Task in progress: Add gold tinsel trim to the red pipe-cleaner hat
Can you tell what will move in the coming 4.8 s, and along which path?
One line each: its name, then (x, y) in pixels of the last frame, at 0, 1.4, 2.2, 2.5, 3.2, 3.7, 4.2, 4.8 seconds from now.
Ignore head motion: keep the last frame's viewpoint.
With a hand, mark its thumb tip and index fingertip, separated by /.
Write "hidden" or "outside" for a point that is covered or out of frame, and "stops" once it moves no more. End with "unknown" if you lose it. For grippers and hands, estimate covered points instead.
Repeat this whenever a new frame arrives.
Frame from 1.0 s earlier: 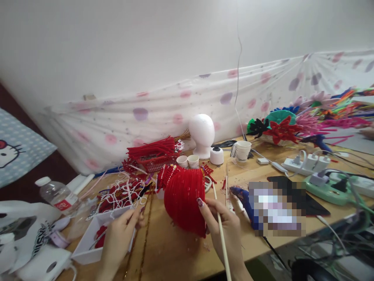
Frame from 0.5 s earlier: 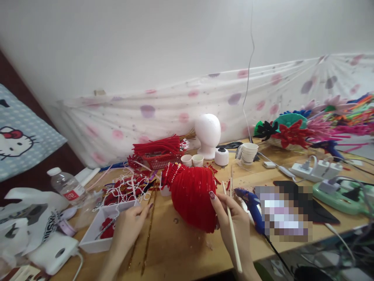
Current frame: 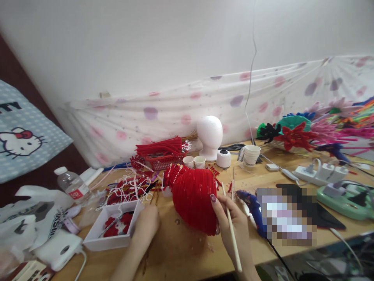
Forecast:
red pipe-cleaner hat: (195, 200) (177, 199) (183, 210) (182, 206) (176, 225) (171, 201) (171, 199) (181, 201)
gold tinsel stem: hidden (169, 172) (176, 187) (123, 189) (103, 199) (175, 195) (173, 201) (179, 196)
right hand: (212, 197)/(208, 198) (205, 207)/(203, 221) (203, 198)/(192, 200) (206, 201)/(205, 194) (195, 219)/(192, 210) (183, 201)/(175, 197) (188, 215)/(187, 205) (195, 197)/(193, 196)

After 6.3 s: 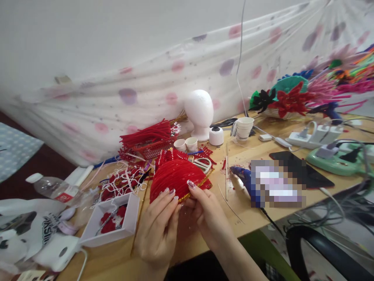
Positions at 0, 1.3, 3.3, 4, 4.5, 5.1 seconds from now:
red pipe-cleaner hat: (177, 184) (193, 177) (198, 177) (197, 180) (200, 177) (201, 175)
gold tinsel stem: (188, 194) (205, 189) (228, 199) (226, 202) (231, 186) (237, 191)
left hand: (175, 206)/(178, 200) (173, 209)/(177, 209) (195, 203)/(193, 204) (191, 197)/(190, 200) (195, 201)/(183, 194) (195, 199)/(192, 197)
right hand: (188, 182)/(180, 186) (228, 168)/(224, 166) (188, 190)/(195, 171) (188, 197)/(194, 176) (195, 190)/(198, 181) (200, 191)/(203, 186)

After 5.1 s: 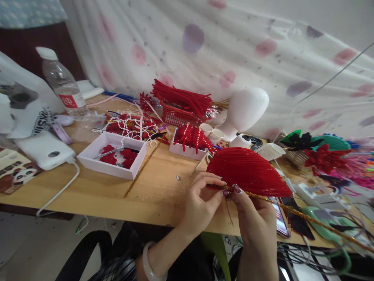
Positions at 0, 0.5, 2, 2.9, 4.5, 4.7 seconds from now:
red pipe-cleaner hat: (247, 173) (239, 167) (232, 175) (243, 175) (222, 179) (223, 176)
gold tinsel stem: (295, 212) (299, 191) (252, 175) (272, 188) (177, 163) (177, 163)
left hand: (224, 189)/(225, 186) (222, 191)/(230, 191) (201, 181)/(206, 184) (217, 184)/(227, 180) (132, 185)/(130, 188) (122, 188)/(122, 193)
right hand: (234, 186)/(234, 182) (233, 183)/(233, 184) (257, 175)/(247, 182) (258, 185)/(245, 192) (240, 169)/(229, 170) unknown

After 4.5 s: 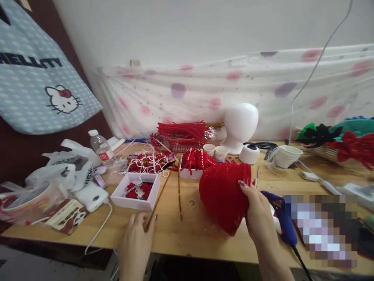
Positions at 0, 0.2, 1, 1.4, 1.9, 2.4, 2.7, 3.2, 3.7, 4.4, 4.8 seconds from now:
red pipe-cleaner hat: (225, 195) (225, 192) (222, 179) (221, 178) (216, 178) (227, 183) (229, 186) (229, 189) (219, 196) (212, 200) (209, 195)
gold tinsel stem: (158, 200) (156, 194) (241, 184) (239, 172) (248, 170) (254, 166) (230, 166) (240, 167) (231, 170) (232, 179) (230, 177)
left hand: (151, 216)/(150, 219) (143, 219)/(143, 224) (219, 204)/(225, 202) (223, 201)/(229, 201) (214, 205)/(216, 207) (220, 204)/(222, 209) (222, 207)/(225, 211) (216, 200)/(219, 198) (220, 186)/(222, 179) (166, 178)/(170, 181) (218, 215)/(211, 183)

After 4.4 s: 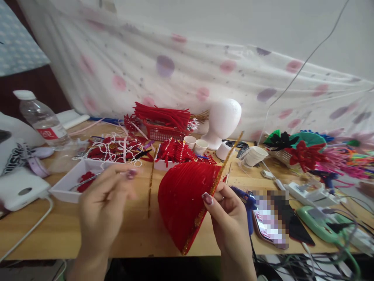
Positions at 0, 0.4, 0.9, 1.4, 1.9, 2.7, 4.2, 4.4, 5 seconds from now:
red pipe-cleaner hat: (186, 201) (183, 194) (191, 192) (166, 187) (174, 191) (191, 189) (196, 188) stops
gold tinsel stem: (215, 183) (212, 179) (233, 178) (222, 174) stops
blue hot glue gun: (247, 205) (247, 205) (247, 205) (247, 205) (247, 205) (307, 263) (277, 259) (280, 257) (274, 257)
left hand: (130, 172)/(135, 177) (190, 217)/(188, 183) (186, 210)/(199, 195) (143, 187)/(144, 173) (149, 195)/(157, 188) (186, 212)/(191, 213) (189, 212)/(196, 217) stops
right hand: (204, 194)/(208, 198) (201, 186)/(200, 190) (219, 192)/(217, 203) (216, 188)/(219, 206) (258, 222)/(260, 223) outside/(266, 260) (254, 264)/(267, 272) (254, 259)/(271, 272) (255, 261)/(262, 264)

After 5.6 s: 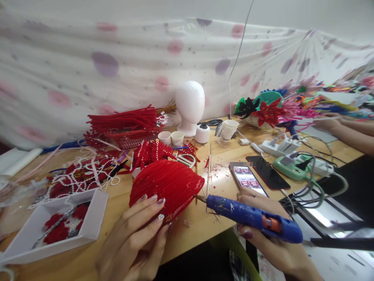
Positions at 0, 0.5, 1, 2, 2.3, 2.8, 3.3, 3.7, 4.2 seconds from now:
red pipe-cleaner hat: (165, 190) (165, 190) (164, 191) (154, 194) (154, 195) (148, 197) (136, 200) (134, 201) (145, 199)
gold tinsel stem: (196, 169) (196, 169) (196, 169) (196, 169) (196, 169) (194, 186) (184, 184) (175, 182) (162, 135)
blue hot glue gun: (250, 216) (247, 209) (244, 206) (223, 171) stops
left hand: (158, 217)/(166, 221) (156, 218)/(163, 221) (154, 219)/(161, 221) (142, 219)/(139, 210) (144, 213)/(141, 208) (132, 205)/(124, 204) (108, 205)/(97, 213) (102, 205)/(90, 211) (119, 205)/(117, 207)
right hand: (233, 222)/(247, 231) (231, 215)/(246, 226) (229, 210)/(240, 220) (232, 176)/(237, 174) (224, 181)/(217, 180) (195, 178)/(195, 183) (194, 179)/(192, 182) (196, 175)/(189, 180) (218, 133)/(197, 133)

